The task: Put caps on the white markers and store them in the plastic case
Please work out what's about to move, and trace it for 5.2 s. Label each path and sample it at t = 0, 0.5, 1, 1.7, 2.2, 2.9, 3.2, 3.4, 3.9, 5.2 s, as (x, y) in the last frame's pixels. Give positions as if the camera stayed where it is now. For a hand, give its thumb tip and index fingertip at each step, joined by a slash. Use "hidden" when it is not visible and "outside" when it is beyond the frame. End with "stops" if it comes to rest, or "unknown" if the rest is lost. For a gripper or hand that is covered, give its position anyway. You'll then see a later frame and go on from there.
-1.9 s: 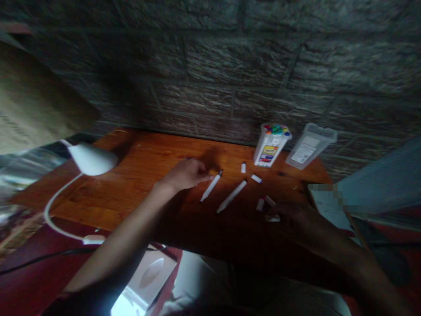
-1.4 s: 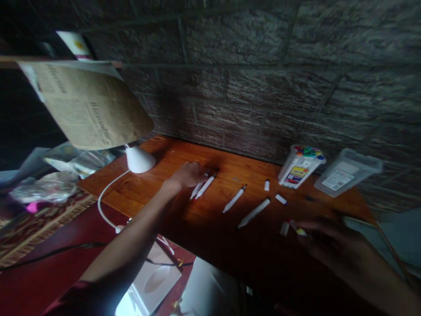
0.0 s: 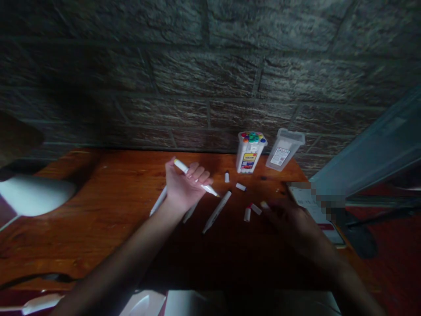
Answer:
white marker with yellow tips: (195, 177) (196, 179) (226, 169) (195, 186) (198, 192) (197, 191) (206, 188) (216, 179) (222, 191) (226, 180)
white cap with yellow end: (180, 164) (174, 170) (205, 175) hidden hidden hidden (196, 205) hidden hidden (207, 186)
white cap with yellow end: (265, 207) (231, 189) (250, 161) (191, 173) (196, 179) (197, 179) (211, 166) (222, 169) hidden (242, 173)
left hand: (172, 150)/(180, 176) (173, 159)/(181, 180) (211, 173)/(218, 165) (192, 163)/(201, 183) (197, 171)/(202, 192) (199, 169)/(200, 196) (208, 172)/(218, 184) (221, 183)/(226, 185) (228, 192)/(234, 193) (222, 186)/(225, 188)
right hand: (263, 210)/(261, 212) (229, 192)/(234, 187) (243, 161)/(245, 158) (189, 187)/(187, 188) (193, 189)/(190, 183) (193, 187)/(194, 189) (208, 165)/(209, 174) (207, 141)/(211, 169) (202, 152)/(217, 177) (235, 181)/(227, 176)

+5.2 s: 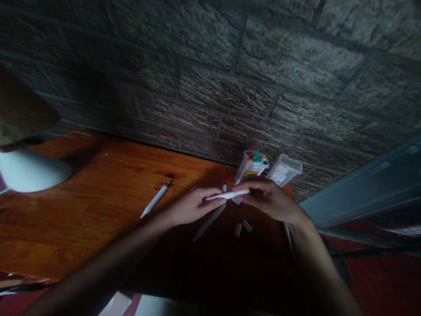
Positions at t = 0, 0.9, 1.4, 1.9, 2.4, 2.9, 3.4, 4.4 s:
white marker with yellow tips: (228, 195) (233, 217) (322, 164) (285, 177) (288, 180) stops
white marker with purple tips: hidden hidden (187, 220) (187, 220) (187, 220) (187, 220) (189, 216) (202, 198)
white marker with black end: (210, 221) (210, 221) (210, 221) (210, 221) (214, 227) (202, 199) (215, 221) (215, 221)
white cap with yellow end: (211, 198) (218, 216) (296, 166) hidden hidden hidden hidden hidden
white cap with yellow end: (244, 191) (248, 216) (266, 199) (283, 184) (298, 170) stops
white cap with purple end: (236, 201) (236, 201) (236, 201) (236, 201) (236, 201) (237, 201) (240, 197) (227, 211)
left hand: (225, 201)/(226, 203) (234, 222)/(233, 221) (223, 198)/(224, 183) (207, 181)/(206, 179) (220, 221)/(215, 223) (211, 197)/(207, 202) (201, 204)/(196, 208) (200, 189)/(203, 184)
right hand: (239, 200)/(231, 192) (250, 178)/(238, 196) (348, 153)/(343, 165) (298, 158)/(295, 164) (234, 224)/(235, 219) (240, 208)/(238, 203) (239, 202)/(237, 200) (232, 220)/(227, 210)

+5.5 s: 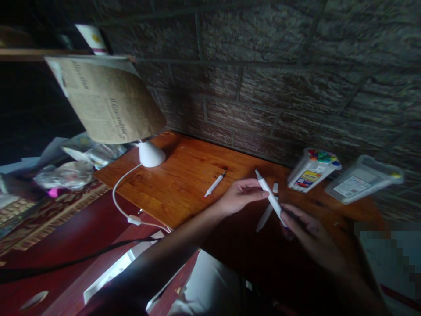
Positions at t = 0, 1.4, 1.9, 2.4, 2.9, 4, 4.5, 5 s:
white marker with purple tips: (272, 198) (309, 194) (298, 198) (288, 205) (284, 208) (294, 199) stops
white marker with black end: (266, 213) (266, 213) (266, 213) (266, 213) (266, 213) (267, 180) (265, 180) (261, 172)
white cap with purple end: (285, 221) hidden hidden hidden (308, 218) hidden hidden hidden
white cap with dark end: (276, 187) hidden (254, 200) (263, 187) (272, 200) (282, 187) (287, 187) (287, 187)
white cap with pink end: (292, 231) (292, 231) (292, 231) (292, 231) (292, 231) (292, 231) (292, 231) (282, 231)
left hand: (274, 198)/(274, 193) (272, 190)/(269, 189) (255, 204)/(257, 202) (266, 194)/(269, 191) (280, 195)/(269, 203) (272, 177)/(269, 181) (268, 173)/(268, 176) (261, 163)/(264, 169)
right hand: (281, 215)/(275, 214) (312, 194)/(304, 194) (301, 200)/(294, 199) (291, 208)/(286, 207) (286, 210)/(284, 217) (303, 210)/(301, 203) (295, 235)/(290, 229) (289, 233)/(286, 233)

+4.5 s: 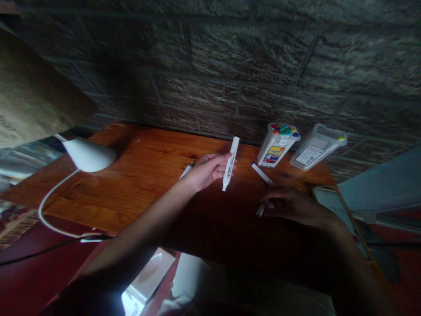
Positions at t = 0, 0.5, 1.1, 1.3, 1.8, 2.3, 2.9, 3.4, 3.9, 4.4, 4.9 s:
white marker with black end: (230, 164) (223, 156) (246, 172) (252, 178) (298, 161) (306, 182) outside outside outside (323, 286) (340, 291)
white cap with pink end: (261, 210) (254, 210) (254, 211) (254, 211) (258, 209) (233, 211) (246, 239) (251, 248) (243, 245) (238, 237) (238, 232)
left hand: (232, 156)/(233, 160) (223, 147)/(227, 153) (250, 172)/(248, 177) (241, 170)/(239, 174) (262, 209)/(257, 208) (233, 206)/(236, 203) (243, 214)/(248, 216) (248, 234)/(245, 223) (239, 231)/(242, 214) (233, 227)/(232, 207) (235, 223)/(234, 204)
right hand: (265, 212)/(260, 207) (259, 211)/(257, 211) (242, 199)/(240, 190) (249, 191)/(244, 187) (278, 172)/(276, 172) (282, 183)/(278, 179) (277, 270)/(277, 257) (272, 263)/(273, 259) (294, 270)/(287, 261) (270, 250)/(270, 254) (285, 251)/(283, 247)

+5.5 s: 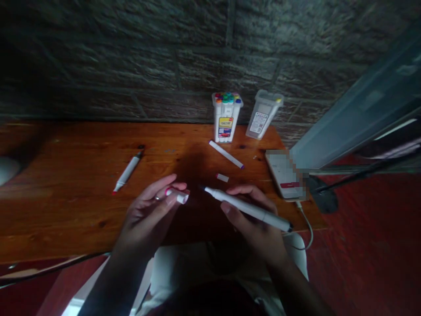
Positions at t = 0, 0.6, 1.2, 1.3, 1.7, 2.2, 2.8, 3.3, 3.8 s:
white marker with black end: (247, 209) (253, 206) (247, 210) (247, 210) (250, 211) (247, 208) (212, 198) (167, 172) (161, 143)
white cap with pink end: (178, 196) (194, 191) (191, 187) (191, 188) (190, 190) (189, 190) (191, 191) stops
left hand: (178, 195)/(172, 178) (199, 194)/(194, 186) (187, 187)/(188, 176) (187, 189)/(187, 177) (185, 189)/(184, 180) (191, 193)/(188, 188) (198, 201)/(204, 195) (175, 164)/(181, 175) (176, 140)/(176, 155)
right hand: (223, 207)/(229, 197) (247, 207)/(240, 194) (243, 216)/(237, 204) (243, 217)/(237, 205) (247, 215)/(241, 205) (247, 216)/(241, 207) (222, 217)/(217, 199) (223, 170)/(221, 169) (237, 99)/(236, 104)

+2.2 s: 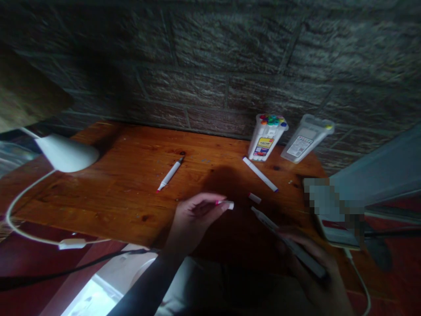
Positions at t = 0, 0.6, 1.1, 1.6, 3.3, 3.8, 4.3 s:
white marker with black end: (288, 241) (251, 220) (218, 186) (219, 160) (206, 183) stops
white marker with blue end: hidden hidden hidden hidden (247, 222) (217, 205) (265, 241)
left hand: (228, 208)/(225, 202) (235, 219)/(239, 213) (223, 179)/(223, 189) (227, 157)/(223, 169) (228, 220)/(227, 244) (212, 208)/(224, 215) (232, 227)/(237, 224)
right hand: (284, 249)/(279, 237) (258, 243)/(253, 221) (265, 192)/(259, 189) (284, 122)/(281, 126) (302, 165)/(302, 195) (278, 203)/(277, 199) (272, 229)/(261, 215)

